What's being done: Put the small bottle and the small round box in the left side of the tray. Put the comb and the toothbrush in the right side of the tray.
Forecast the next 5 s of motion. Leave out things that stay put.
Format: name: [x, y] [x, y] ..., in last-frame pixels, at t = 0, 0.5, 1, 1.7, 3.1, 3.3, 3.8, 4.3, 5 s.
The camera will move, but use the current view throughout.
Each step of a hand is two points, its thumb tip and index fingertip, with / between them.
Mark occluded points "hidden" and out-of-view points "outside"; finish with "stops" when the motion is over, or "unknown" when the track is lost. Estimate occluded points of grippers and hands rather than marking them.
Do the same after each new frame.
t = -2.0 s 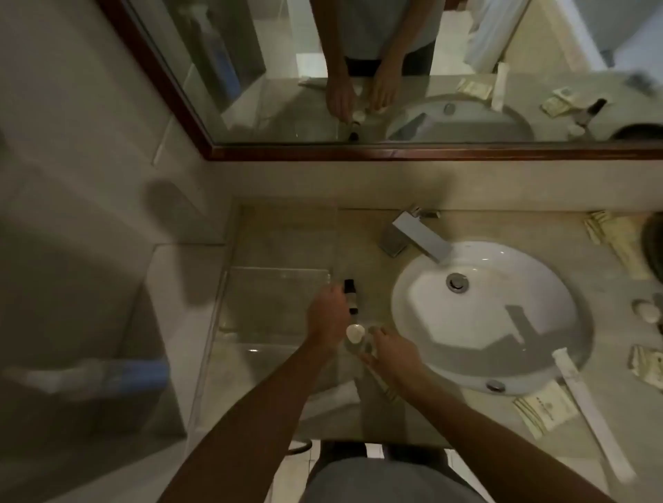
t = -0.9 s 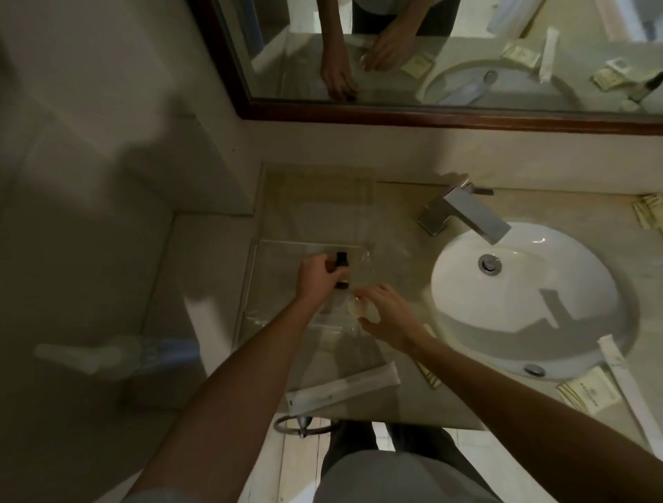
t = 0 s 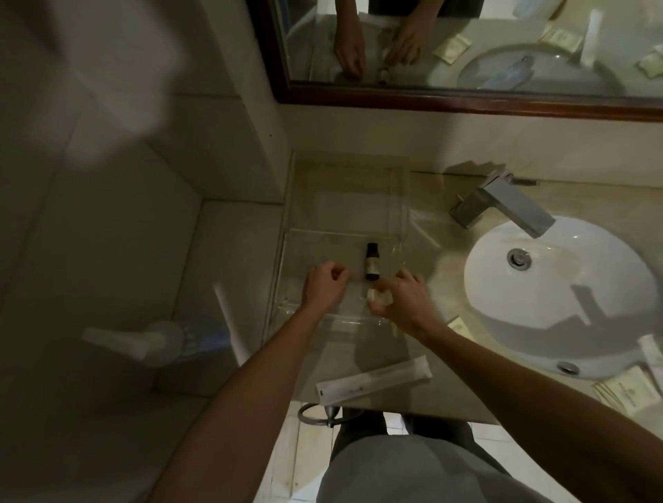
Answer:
left hand: [348, 271]/[345, 276] [372, 259]/[364, 254] [380, 262]/[374, 253] [489, 346]/[489, 325] outside outside outside outside outside
right hand: [369, 302]/[372, 286] [384, 311]/[385, 294] [389, 308]/[381, 292] [585, 400]/[577, 387] outside outside outside outside outside

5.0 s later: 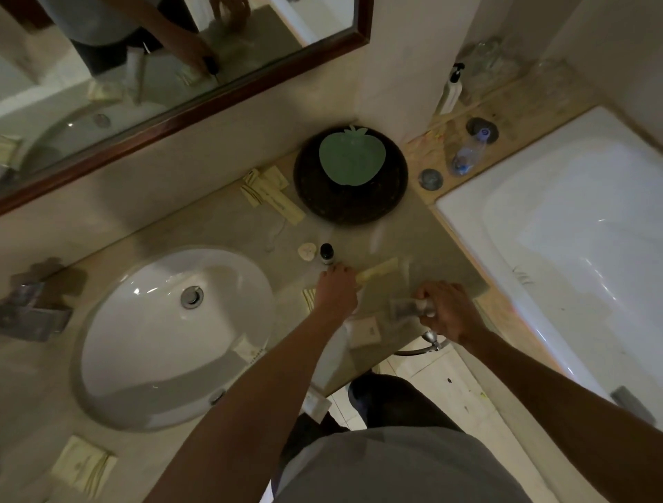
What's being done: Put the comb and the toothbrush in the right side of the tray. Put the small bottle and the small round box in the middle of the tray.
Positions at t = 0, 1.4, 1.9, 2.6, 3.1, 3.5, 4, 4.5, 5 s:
small black-capped bottle: [326, 253] [326, 253] [326, 253] [326, 253] [326, 253] [326, 253] [327, 258] [241, 294] outside
small round white box: [307, 251] [307, 251] [307, 251] [307, 251] [307, 251] [307, 251] [265, 286] [215, 326] outside
long yellow paper package: [363, 277] outside outside outside stops
clear packet with small tube and dark toiletry: [412, 308] outside outside outside outside stops
left hand: [350, 292]/[350, 279] outside outside outside [22, 444]/[23, 413] [244, 346]/[255, 321] [308, 267]/[316, 247] [221, 331]/[204, 320] outside
right hand: [420, 323]/[420, 303] outside outside outside [17, 416]/[21, 414] [337, 306]/[336, 297] [331, 260]/[326, 250] [248, 299]/[254, 295] outside

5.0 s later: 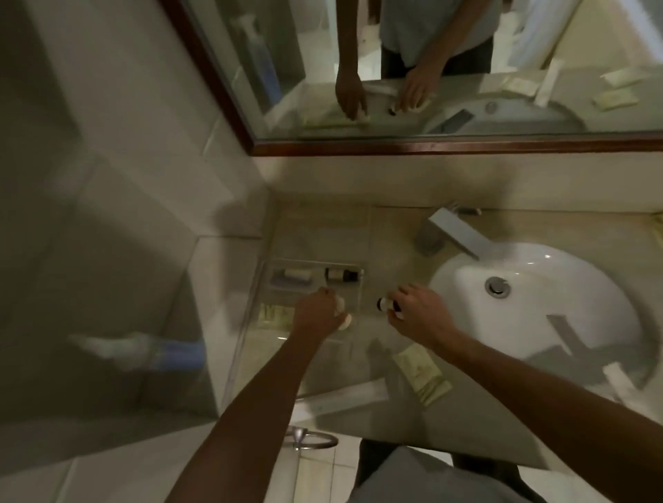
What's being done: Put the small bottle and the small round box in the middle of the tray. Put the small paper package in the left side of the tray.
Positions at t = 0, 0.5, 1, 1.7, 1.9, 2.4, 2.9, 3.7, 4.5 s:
small black-capped bottle: [387, 305] [336, 282] [336, 287] stops
long yellow paper package: outside outside outside outside outside outside outside [417, 296] [307, 301]
small white packet in clear wrap: outside outside outside outside outside outside outside [452, 358] [349, 308]
left hand: [348, 309]/[330, 296] [340, 309]/[342, 302] [336, 303]/[336, 298] [658, 390]/outside outside outside outside [416, 298]/[405, 290] [293, 301]/[300, 288]
right hand: [394, 312]/[396, 307] [331, 287]/[337, 280] [347, 288]/[348, 286] outside outside outside outside [458, 376]/[463, 355] [349, 327]/[351, 306]

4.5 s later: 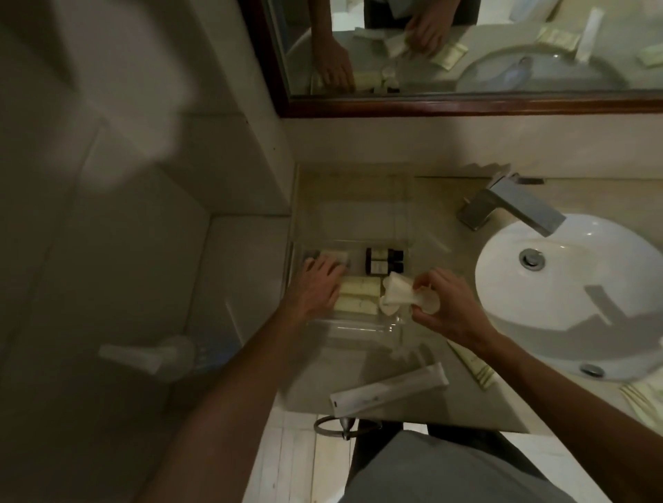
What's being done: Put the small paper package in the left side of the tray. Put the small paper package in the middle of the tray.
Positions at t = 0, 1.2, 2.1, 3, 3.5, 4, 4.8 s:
small white packet in clear wrap: [406, 292] [328, 258] stops
small yellow paper package: [476, 365] [476, 365] [486, 341] [480, 362] [493, 360] [497, 366] hidden
small yellow paper package: [644, 396] [644, 396] [644, 396] [483, 349] [489, 348] [497, 356] [326, 292]
left hand: [336, 286]/[340, 271] [408, 325]/[420, 297] [471, 359]/[468, 327] [465, 385]/[452, 322] [477, 369]/[481, 317] [490, 380]/[492, 340] [350, 316]/[337, 273]
right hand: [411, 314]/[415, 291] [504, 352]/[510, 346] [540, 385]/[531, 378] [522, 371]/[508, 340] [546, 386]/[533, 354] [556, 390]/[542, 362] [472, 344]/[463, 319]

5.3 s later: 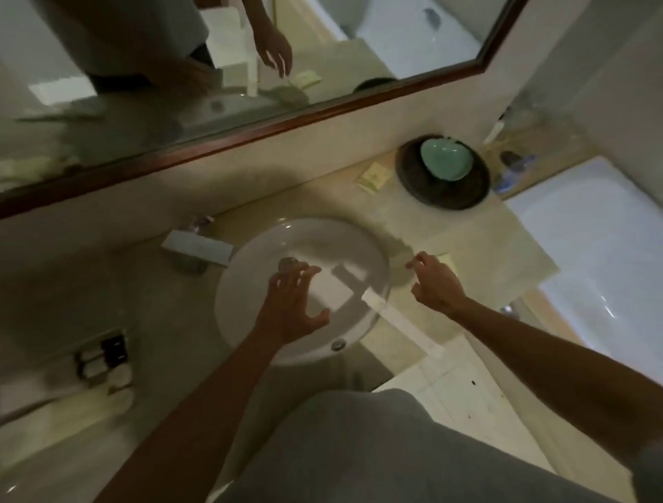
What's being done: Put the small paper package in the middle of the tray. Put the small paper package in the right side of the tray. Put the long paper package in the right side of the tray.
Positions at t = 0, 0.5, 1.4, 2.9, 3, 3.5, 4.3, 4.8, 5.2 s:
small yellow paper package: [446, 265] [418, 273] [427, 264] [93, 404] [93, 403] hidden hidden hidden hidden
small yellow paper package: [374, 177] [379, 174] [430, 253] [90, 395] [91, 395] [68, 421] stops
long white paper package: [402, 323] [402, 323] [402, 323] [196, 411] [193, 408] [210, 387] [218, 365] [25, 424] [28, 423]
left hand: [327, 315]/[316, 271] [384, 195]/[374, 171] [424, 266]/[427, 239] [89, 427]/[75, 385] [90, 425]/[76, 384] [105, 466]/[87, 416] [116, 483]/[91, 439] [27, 491]/outside outside/[97, 494]
right hand: [417, 291]/[411, 270] [424, 291]/[425, 264] [436, 294]/[443, 271] [189, 420]/[207, 412] [190, 417]/[206, 409] [202, 383]/[222, 397] [225, 378]/[222, 364] [56, 426]/[37, 396] [167, 443]/[165, 429]

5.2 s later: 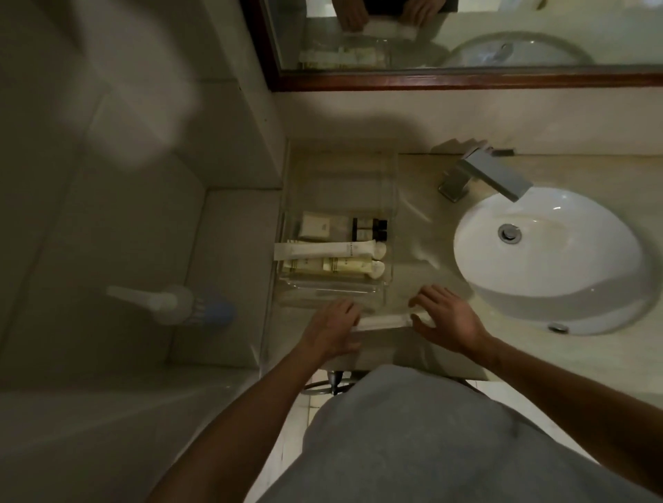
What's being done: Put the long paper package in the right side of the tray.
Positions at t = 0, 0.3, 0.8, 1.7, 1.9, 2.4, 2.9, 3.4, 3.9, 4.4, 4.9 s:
long white paper package: [324, 250] [324, 250] [324, 250] [328, 245] [335, 242] [335, 232] stops
long white paper package: [381, 322] [386, 317] [355, 291] [334, 256] stops
clear acrylic tray: [335, 250] [335, 250] [335, 250] [335, 250] [335, 250] [335, 250] [336, 252] [339, 237] [340, 211] [340, 191] [341, 176]
left hand: [358, 342]/[353, 323] [358, 341]/[349, 310] [333, 294]/[336, 287] [300, 264]/[305, 241] [308, 257]/[316, 228] [335, 277]/[306, 237] [325, 292]/[297, 234] [327, 273]/[293, 223] [312, 244]/[312, 223] [314, 229]/[310, 211] [316, 215]/[311, 185]
right hand: [414, 318]/[413, 307] [443, 310]/[436, 299] [437, 301]/[436, 288] [353, 258]/[353, 243] [362, 266]/[364, 247] [360, 278]/[375, 243] [366, 298]/[381, 239] [367, 278]/[386, 219] [377, 252]/[372, 228] [381, 227]/[384, 203] [373, 215]/[382, 174]

